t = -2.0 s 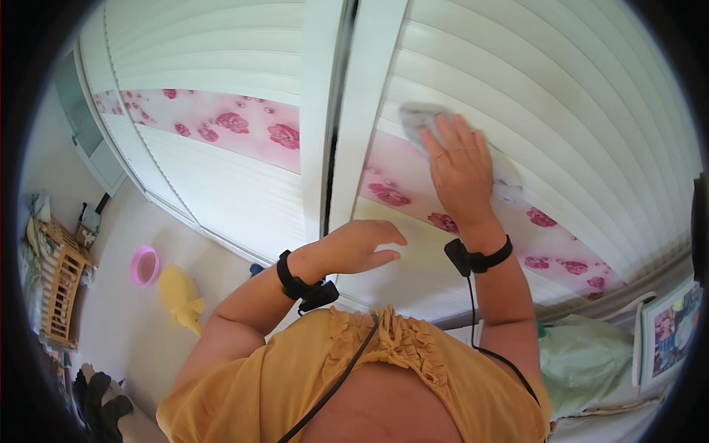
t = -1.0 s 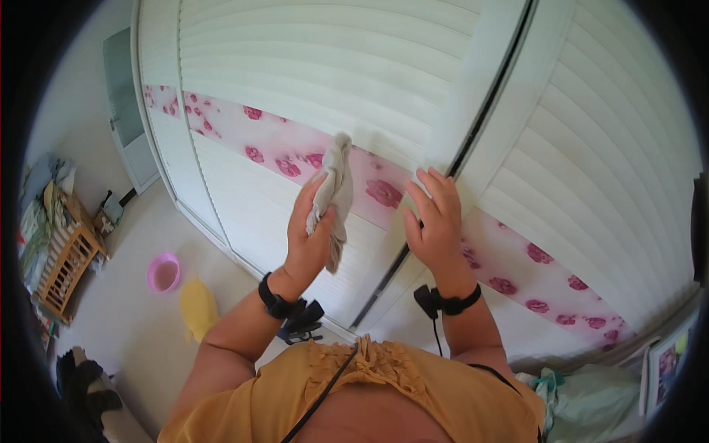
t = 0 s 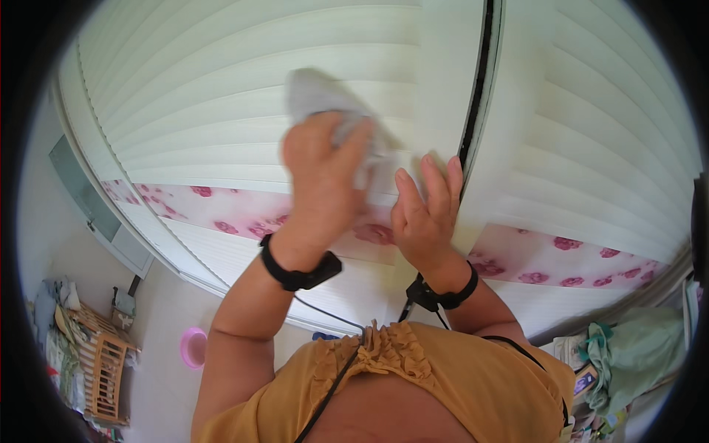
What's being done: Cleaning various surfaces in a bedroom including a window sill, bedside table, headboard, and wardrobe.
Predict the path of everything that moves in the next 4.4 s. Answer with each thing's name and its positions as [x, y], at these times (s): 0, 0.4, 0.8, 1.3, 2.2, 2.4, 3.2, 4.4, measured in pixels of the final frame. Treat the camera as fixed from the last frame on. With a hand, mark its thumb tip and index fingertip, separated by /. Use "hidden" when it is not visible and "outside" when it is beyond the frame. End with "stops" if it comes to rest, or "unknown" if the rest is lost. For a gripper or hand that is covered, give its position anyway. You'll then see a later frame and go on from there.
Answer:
light grey cleaning cloth: [330, 120] [275, 121] [333, 76] [331, 88] [256, 65] [323, 11] [172, 90] [142, 100]
left hand: [362, 161]/[369, 126] [302, 152]/[305, 113] [353, 119]/[367, 87] [349, 137]/[371, 99] [290, 95]/[286, 61] [365, 62]/[375, 21] [180, 77]/[174, 66] [146, 83]/[141, 73]
right hand: [403, 188]/[398, 173] [408, 191]/[401, 173] [413, 193]/[410, 173] [416, 192]/[404, 171] [419, 193]/[409, 174] [419, 193]/[409, 175] [420, 193]/[410, 174] [427, 195]/[412, 177]

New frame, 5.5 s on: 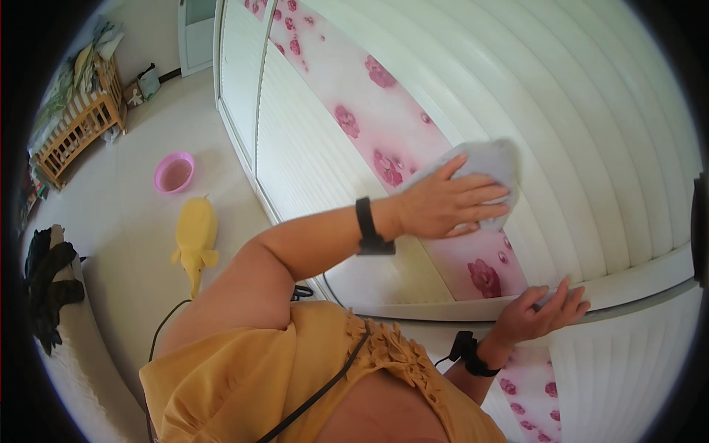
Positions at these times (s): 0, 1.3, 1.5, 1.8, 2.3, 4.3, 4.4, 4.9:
light grey cleaning cloth: [479, 179] [441, 214] [466, 233] [476, 268] [399, 271] [77, 220] [74, 220] [44, 208]
left hand: [469, 226]/[502, 212] [441, 247]/[463, 224] [464, 268]/[486, 264] [459, 292]/[486, 292] [389, 290]/[408, 285] [65, 218]/[69, 200] [62, 218]/[66, 200] [42, 220]/[42, 203]
right hand: [551, 294]/[566, 277] [549, 292]/[564, 278] [548, 289]/[562, 275] [548, 287]/[558, 272] [553, 279]/[559, 269] [86, 211]/[86, 207] [81, 211]/[82, 207] [40, 204]/[40, 205]

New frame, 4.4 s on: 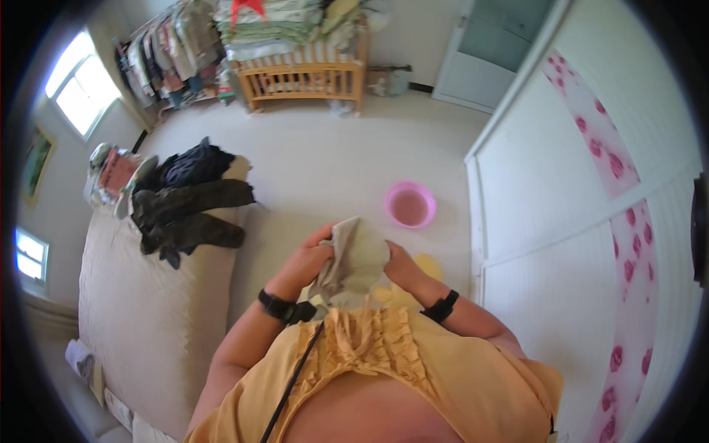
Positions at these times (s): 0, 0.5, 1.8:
light grey cleaning cloth: [352, 261] [284, 190] [352, 94]
left hand: [334, 249]/[348, 225] [272, 201]/[279, 176] [348, 75]/[361, 88]
right hand: [369, 257]/[365, 245] [279, 180]/[270, 171] [362, 107]/[355, 111]

